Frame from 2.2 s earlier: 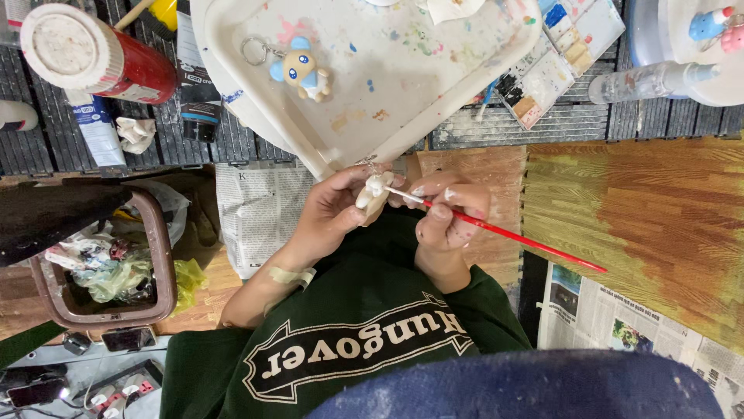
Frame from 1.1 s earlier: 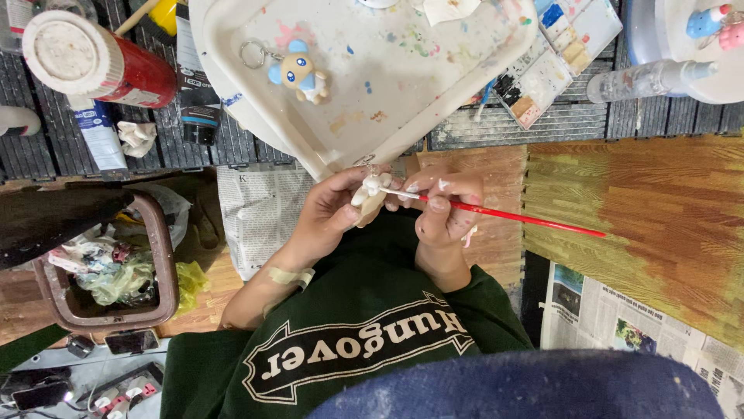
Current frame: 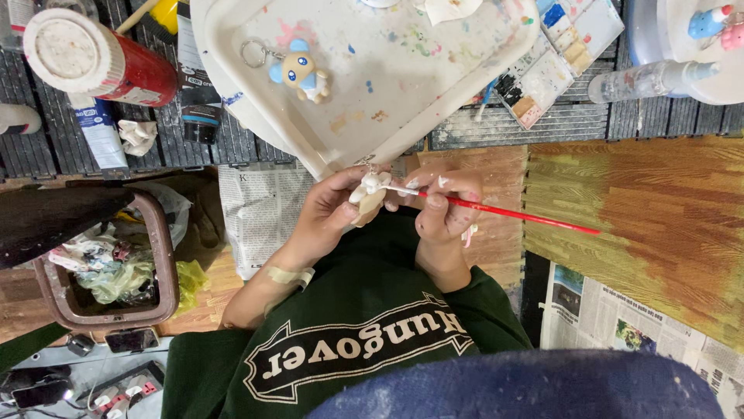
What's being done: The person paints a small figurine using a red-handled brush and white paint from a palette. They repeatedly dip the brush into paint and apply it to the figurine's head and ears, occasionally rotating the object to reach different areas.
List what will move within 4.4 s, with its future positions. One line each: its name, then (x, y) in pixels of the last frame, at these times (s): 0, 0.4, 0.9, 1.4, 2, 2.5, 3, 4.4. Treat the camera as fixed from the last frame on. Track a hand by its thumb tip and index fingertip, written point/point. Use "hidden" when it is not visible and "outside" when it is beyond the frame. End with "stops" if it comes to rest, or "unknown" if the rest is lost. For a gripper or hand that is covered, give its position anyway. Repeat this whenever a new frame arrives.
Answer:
small cream and white figurine keychain: (370, 197) (370, 197) (371, 197) (369, 196) (345, 201) (351, 204) (353, 203) (358, 203)
red-handled paintbrush: (492, 209) (493, 212) (486, 226) (491, 213) (479, 171) (484, 166) (487, 171) (495, 194)
left hand: (355, 209)/(381, 171) (354, 211)/(379, 172) (361, 210)/(379, 166) (353, 208)/(379, 169) (310, 186)/(368, 186) (317, 188)/(378, 195) (320, 190)/(380, 189) (327, 192)/(383, 188)
right hand: (434, 195)/(442, 182) (437, 198)/(445, 184) (428, 215)/(438, 196) (434, 199)/(443, 184) (424, 180)/(433, 166) (421, 180)/(428, 166) (419, 179)/(428, 166) (415, 190)/(431, 177)

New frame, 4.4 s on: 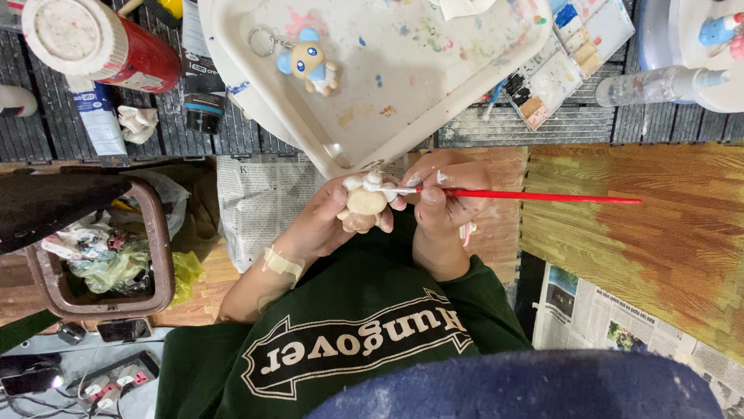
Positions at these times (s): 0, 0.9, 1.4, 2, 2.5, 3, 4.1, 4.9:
red-handled paintbrush: (509, 196) (514, 196) (510, 171) (502, 165) (508, 173) (514, 193) (505, 216) (516, 233)
left hand: (336, 188)/(391, 186) (333, 188)/(393, 186) (335, 192)/(393, 189) (335, 195)/(395, 191) (337, 197)/(395, 193) (350, 203)/(398, 186) (347, 202)/(394, 181) (344, 195)/(396, 182)
right hand: (427, 190)/(442, 176) (432, 186)/(444, 173) (441, 169)/(444, 163) (437, 164)/(442, 163) (448, 171)/(450, 162) (440, 197)/(451, 181) (430, 210)/(442, 189) (446, 206)/(452, 191)

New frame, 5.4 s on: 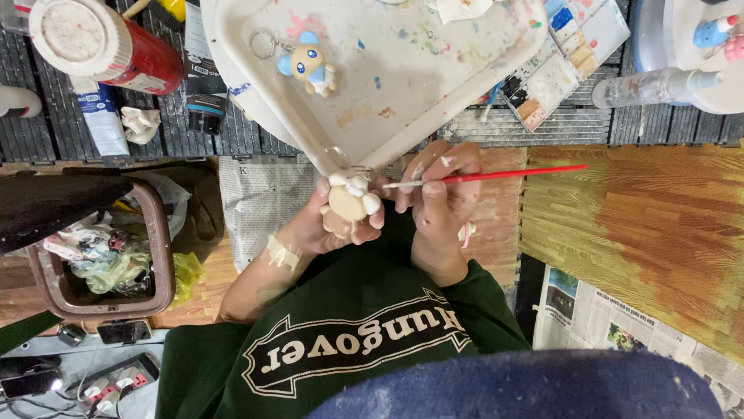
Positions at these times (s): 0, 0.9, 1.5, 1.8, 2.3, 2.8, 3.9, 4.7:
small cream and white figurine keychain: (349, 203) (351, 220) (348, 220) (350, 220) (361, 225) (344, 172) (354, 174) hidden
red-handled paintbrush: (486, 176) (477, 169) (477, 171) (479, 180) (527, 162) (425, 221) (464, 177) (471, 118)
paint-stained white plastic tray: (375, 65) (375, 65) (375, 65) (375, 65) (375, 65) (362, 52) stops
left hand: (315, 178)/(377, 188) (314, 200)/(373, 224) (316, 203)/(382, 222) (315, 201)/(377, 218) (355, 260)/(365, 202) (351, 178)/(326, 157) (349, 173)/(335, 163) (346, 176)/(355, 156)
right hand: (432, 181)/(439, 172) (413, 189)/(419, 182) (404, 190)/(410, 184) (400, 198)/(408, 190) (490, 162)/(484, 155) (400, 178)/(397, 181) (439, 141)/(433, 136) (414, 133)/(417, 136)

